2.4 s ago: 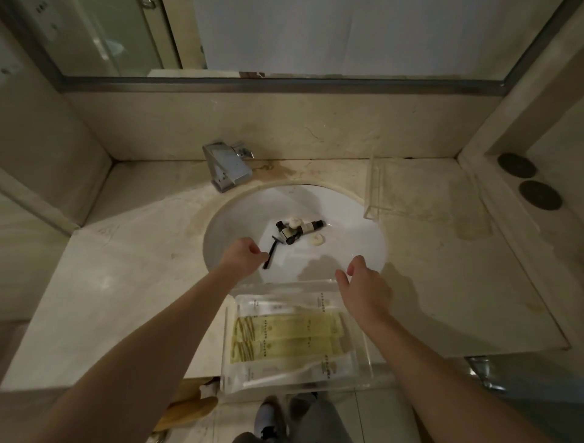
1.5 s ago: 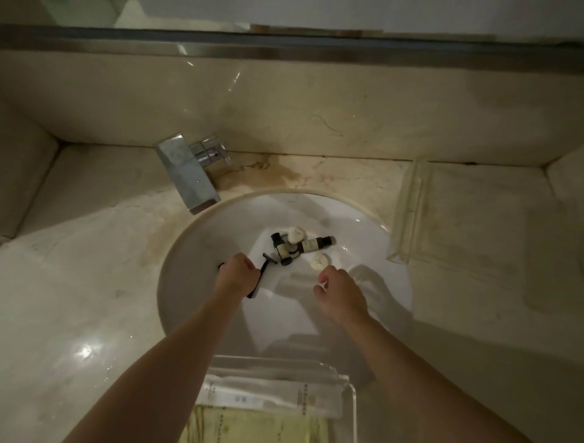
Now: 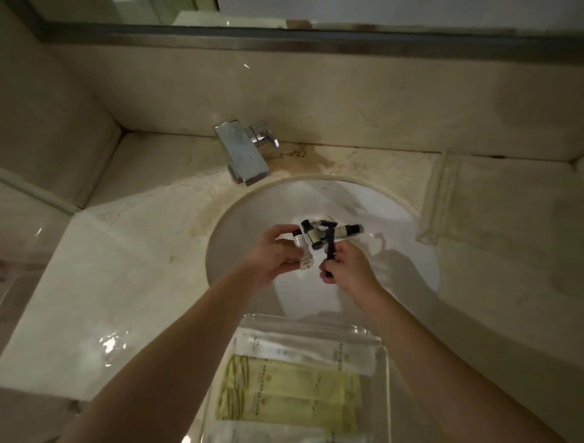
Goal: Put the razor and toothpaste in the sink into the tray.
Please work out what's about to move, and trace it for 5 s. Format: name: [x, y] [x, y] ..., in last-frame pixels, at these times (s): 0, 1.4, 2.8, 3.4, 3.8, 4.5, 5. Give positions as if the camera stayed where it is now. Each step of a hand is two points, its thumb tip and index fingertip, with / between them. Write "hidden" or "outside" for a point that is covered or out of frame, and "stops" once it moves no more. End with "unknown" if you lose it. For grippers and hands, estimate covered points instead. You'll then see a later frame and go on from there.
dark blue razor: [329, 248] [360, 371] [269, 386] [256, 393] [267, 389] [265, 386] [261, 392]
small white toothpaste tube: [303, 249] [284, 384] [270, 394] [270, 394] [270, 394] [267, 376] [268, 378]
left hand: [303, 256]/[302, 232] [284, 387]/[291, 364] [217, 350]/[238, 339] [241, 401]/[239, 384] [241, 392]/[241, 375] [251, 386]/[242, 373] [250, 399]/[235, 381]
right hand: [326, 265]/[324, 254] [348, 379]/[347, 380] [283, 396]/[280, 390] [271, 398]/[269, 395] [287, 400]/[276, 374] [280, 378]/[272, 367] [276, 384]/[277, 378]

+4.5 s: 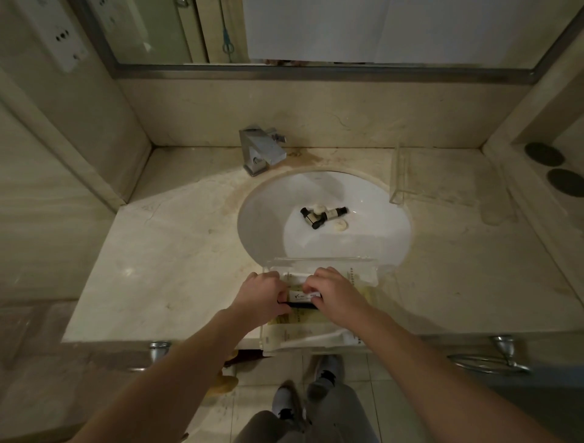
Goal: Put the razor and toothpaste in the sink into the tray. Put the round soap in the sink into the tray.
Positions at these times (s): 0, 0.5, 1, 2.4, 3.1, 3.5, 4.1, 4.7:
round white soap: [318, 209] [318, 209] [318, 209] [323, 207] [314, 209] [334, 208] [334, 248] [344, 281]
round white soap: [340, 225] [340, 225] [340, 225] [342, 222] [348, 225] [369, 230] [363, 281] [369, 295]
left hand: [292, 302]/[282, 297] [292, 311]/[280, 300] [309, 287]/[286, 280] [324, 207]/[325, 201] [317, 215]/[316, 202] [338, 218]/[337, 197] [332, 253]/[338, 240] [339, 288]/[343, 274]
right hand: [312, 295]/[305, 289] [310, 299]/[310, 294] [318, 280]/[319, 281] [337, 234]/[334, 225] [347, 218]/[344, 218] [363, 236]/[363, 221] [354, 292]/[361, 272] [366, 304]/[373, 288]

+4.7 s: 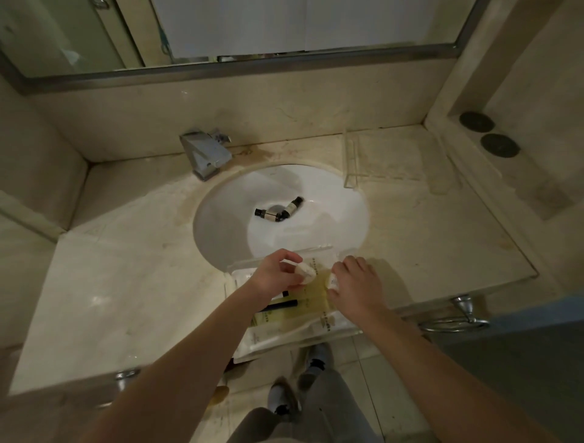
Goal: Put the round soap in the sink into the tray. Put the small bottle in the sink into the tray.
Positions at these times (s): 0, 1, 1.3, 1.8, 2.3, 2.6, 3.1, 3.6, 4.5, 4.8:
round white soap: [306, 272] [336, 300] [334, 302] [331, 301] [336, 301] stops
small dark bottle with white label: [266, 216] [266, 216] [266, 216] [266, 216] [266, 216] [266, 216] [266, 216] [267, 216] [275, 205] [279, 209]
small dark bottle with white label: [292, 207] [292, 207] [292, 207] [292, 207] [292, 207] [292, 207] [292, 207] [291, 209] [303, 204] [314, 207]
left hand: [302, 281]/[303, 266] [313, 271]/[305, 260] [291, 261]/[287, 253] [280, 255]/[277, 249] [267, 249]/[267, 242] [257, 240]/[255, 234] [262, 224]/[258, 219] [275, 215]/[266, 209] [283, 209]/[273, 192] [280, 207]/[274, 194]
right hand: [330, 291]/[336, 274] [333, 311]/[331, 285] [327, 306]/[331, 288] [325, 300]/[325, 288] [321, 286]/[327, 284] [309, 257]/[311, 258] [299, 223]/[298, 215] [289, 217]/[287, 201] [303, 199]/[303, 192] [319, 202]/[317, 195]

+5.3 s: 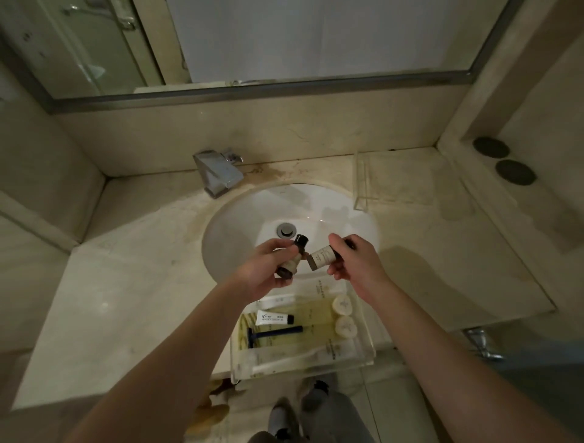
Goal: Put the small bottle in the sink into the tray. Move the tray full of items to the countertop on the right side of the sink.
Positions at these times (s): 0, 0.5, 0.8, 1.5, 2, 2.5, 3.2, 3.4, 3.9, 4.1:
small dark bottle with white label: [291, 258] [288, 268] [277, 271] [285, 310] [306, 321] [316, 333] [311, 335] [321, 330] stops
small dark bottle with white label: [328, 255] [330, 280] [320, 302] [312, 310] stops
clear plastic tray with toiletry packets: [299, 325] [299, 325] [299, 325] [299, 325] [299, 325] [299, 325] [299, 325] [299, 325] [313, 317] [349, 304]
left hand: [297, 251]/[297, 246] [287, 286]/[297, 260] [279, 286]/[279, 263] [287, 323]/[279, 308] [309, 332]/[298, 319] [287, 318]/[282, 304] [243, 301]/[237, 289] [226, 307]/[225, 305] [247, 313]/[255, 322] [288, 292]/[293, 302]
right hand: [329, 236]/[332, 249] [337, 258]/[332, 267] [333, 282]/[325, 291] [314, 291]/[331, 296] [318, 330]/[318, 315] [329, 339]/[326, 327] [316, 325]/[326, 318] [342, 302]/[345, 302] [375, 303]/[376, 311] [412, 296]/[412, 306]

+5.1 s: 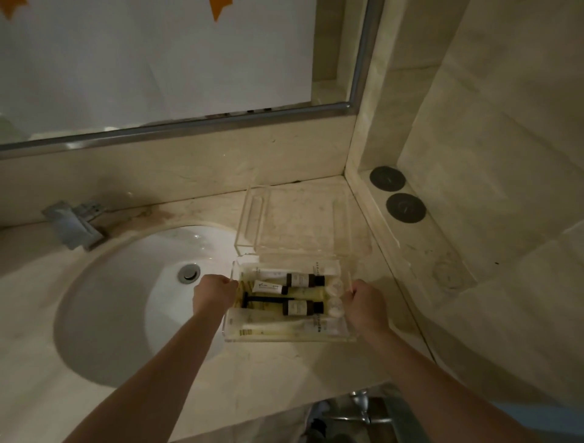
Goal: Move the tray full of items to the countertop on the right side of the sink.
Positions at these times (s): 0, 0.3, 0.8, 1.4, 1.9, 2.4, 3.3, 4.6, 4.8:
clear plastic tray with toiletry packets: [290, 300] [295, 292] [298, 283] [295, 269] [295, 268] [298, 257] [296, 264] [298, 254] [298, 254]
left hand: [231, 287]/[235, 297] [239, 279]/[243, 288] [246, 265]/[255, 269] [245, 260]/[247, 257] [248, 254]/[246, 280] [279, 259]/[248, 268] [272, 271]/[247, 277] [295, 289]/[281, 262] [296, 291]/[281, 262]
right hand: [351, 293]/[350, 300] [354, 284]/[354, 293] [355, 281]/[356, 289] [353, 266]/[351, 273] [348, 265]/[349, 274] [317, 253]/[344, 238] [305, 272]/[306, 253] [314, 262]/[310, 244] [313, 262]/[310, 244]

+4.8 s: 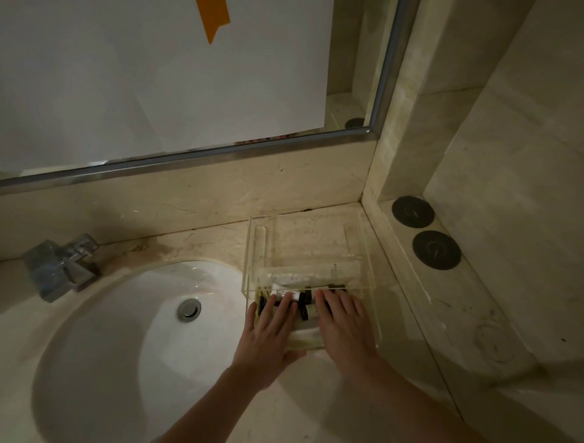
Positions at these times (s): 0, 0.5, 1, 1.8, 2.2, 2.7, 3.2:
clear plastic tray with toiletry packets: [308, 304] [306, 296] [306, 290] [308, 263] [308, 255] [307, 239] [306, 239]
left hand: [305, 351]/[289, 310] [305, 341]/[288, 303] [306, 337]/[289, 297] [307, 310]/[282, 269] [305, 301]/[279, 269] [301, 272]/[281, 243] [286, 283]/[275, 266]
right hand: [325, 314]/[322, 292] [324, 303]/[320, 289] [321, 300]/[327, 299] [311, 299]/[318, 280] [320, 298]/[324, 269] [325, 276]/[325, 258] [322, 278]/[323, 262]

